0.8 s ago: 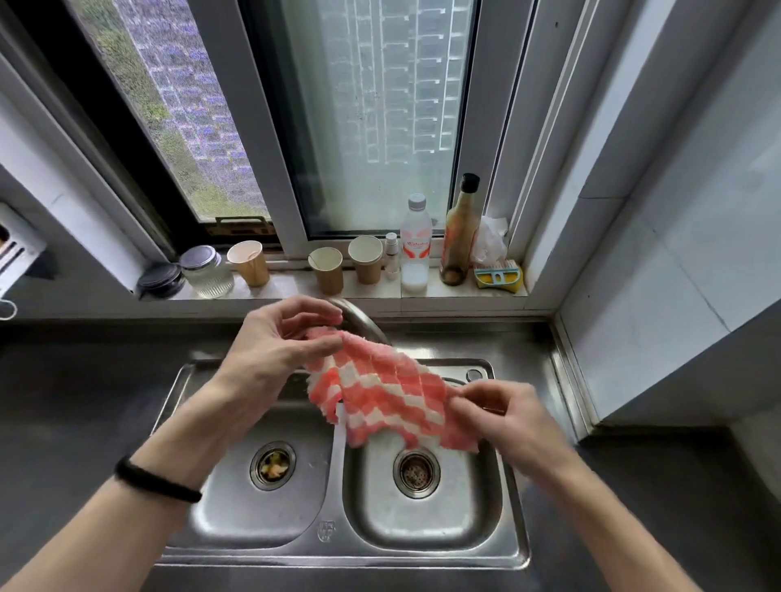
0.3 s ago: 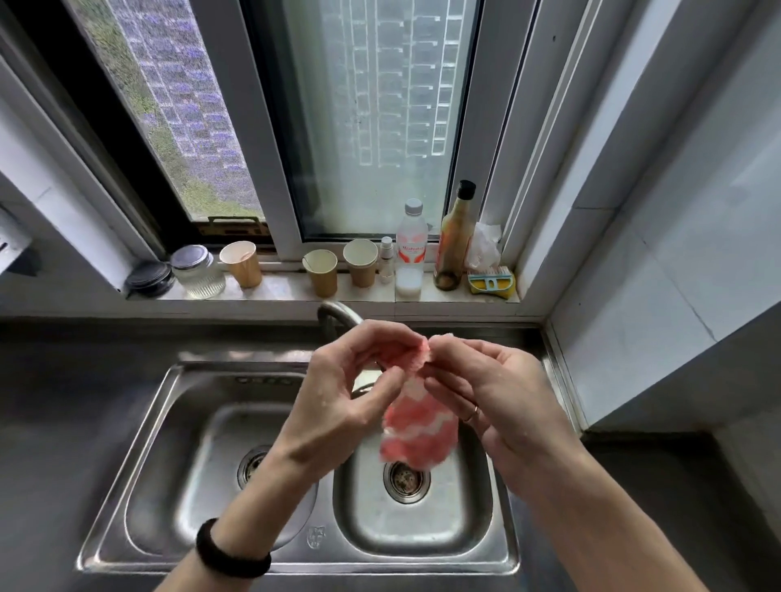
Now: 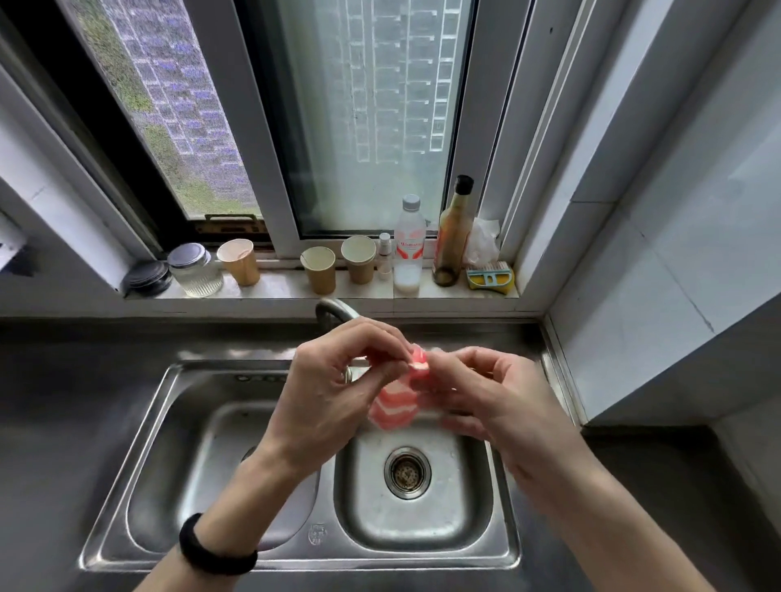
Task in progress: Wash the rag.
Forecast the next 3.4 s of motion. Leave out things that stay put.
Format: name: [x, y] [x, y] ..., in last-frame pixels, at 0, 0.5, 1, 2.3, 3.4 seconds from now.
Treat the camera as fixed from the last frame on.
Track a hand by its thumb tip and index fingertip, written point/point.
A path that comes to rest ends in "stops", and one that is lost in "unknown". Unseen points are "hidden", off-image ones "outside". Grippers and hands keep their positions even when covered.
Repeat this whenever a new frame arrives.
pink and white patterned rag: [398, 393] [390, 423] [405, 411] [339, 387] [351, 318]
left hand: [404, 368]/[408, 357] [376, 383]/[389, 372] [411, 399]/[419, 333] [330, 347]/[343, 348] [319, 310]/[314, 309]
right hand: [424, 355]/[423, 365] [424, 426]/[428, 422] [407, 368]/[414, 335] [362, 363]/[349, 375] [356, 272]/[366, 295]

